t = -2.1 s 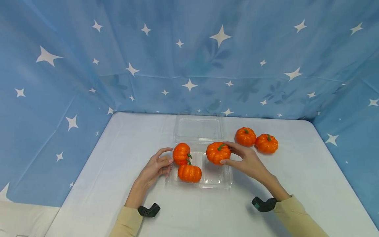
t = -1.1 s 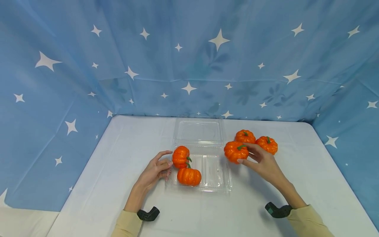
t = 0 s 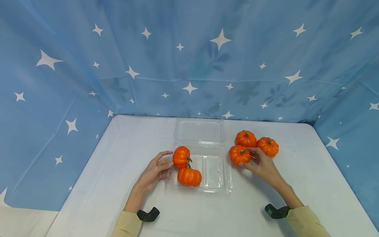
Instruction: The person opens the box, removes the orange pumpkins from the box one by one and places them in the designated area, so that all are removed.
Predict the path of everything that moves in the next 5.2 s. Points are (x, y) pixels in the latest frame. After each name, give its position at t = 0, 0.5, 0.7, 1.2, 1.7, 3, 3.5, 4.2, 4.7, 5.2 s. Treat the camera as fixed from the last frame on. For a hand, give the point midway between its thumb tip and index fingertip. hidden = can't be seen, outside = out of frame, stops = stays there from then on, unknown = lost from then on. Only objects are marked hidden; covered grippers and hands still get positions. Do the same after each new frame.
right hand: (248, 157) (246, 158) (245, 158) (246, 157) (248, 154) (218, 164) (207, 171) (196, 177) stops

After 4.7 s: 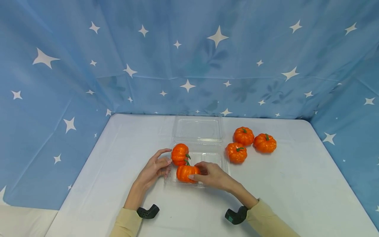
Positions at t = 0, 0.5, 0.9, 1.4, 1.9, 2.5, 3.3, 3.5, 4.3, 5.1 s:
small orange pumpkin: (188, 174) (189, 173) (189, 172) (192, 171) (196, 169) (201, 167) (217, 163) (221, 163) (242, 161) (257, 159)
right hand: (194, 173) (195, 172) (196, 171) (199, 170) (204, 169) (210, 168) (226, 167) (230, 166) (251, 165) (267, 164)

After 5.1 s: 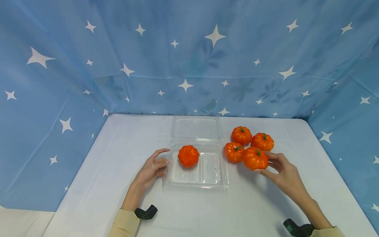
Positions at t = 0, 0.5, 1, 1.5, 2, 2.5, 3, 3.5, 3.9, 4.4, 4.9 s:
right hand: (265, 163) (268, 165) (266, 165) (265, 163) (264, 162) (264, 160) (261, 153) (247, 147) (231, 142) (214, 141) (204, 144)

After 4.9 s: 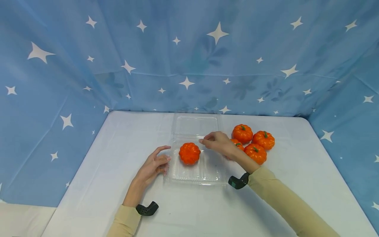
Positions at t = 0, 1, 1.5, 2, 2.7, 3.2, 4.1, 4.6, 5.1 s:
small orange pumpkin: (189, 153) (185, 160) (183, 169) (183, 169) (185, 170) (184, 168) (190, 164) (198, 161) (209, 159)
right hand: (205, 142) (193, 157) (187, 164) (188, 168) (190, 168) (190, 166) (197, 165) (206, 162) (217, 160)

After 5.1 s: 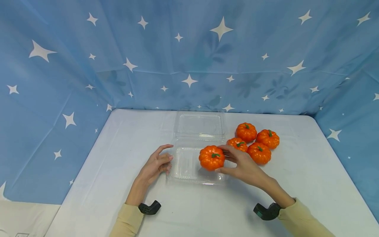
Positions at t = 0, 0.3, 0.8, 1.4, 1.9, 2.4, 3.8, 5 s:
small orange pumpkin: (211, 158) (220, 157) (233, 155) (251, 155) (261, 154) (275, 153) (285, 158) (283, 158)
right hand: (220, 160) (229, 158) (243, 158) (260, 158) (272, 157) (284, 156) (295, 162) (294, 152)

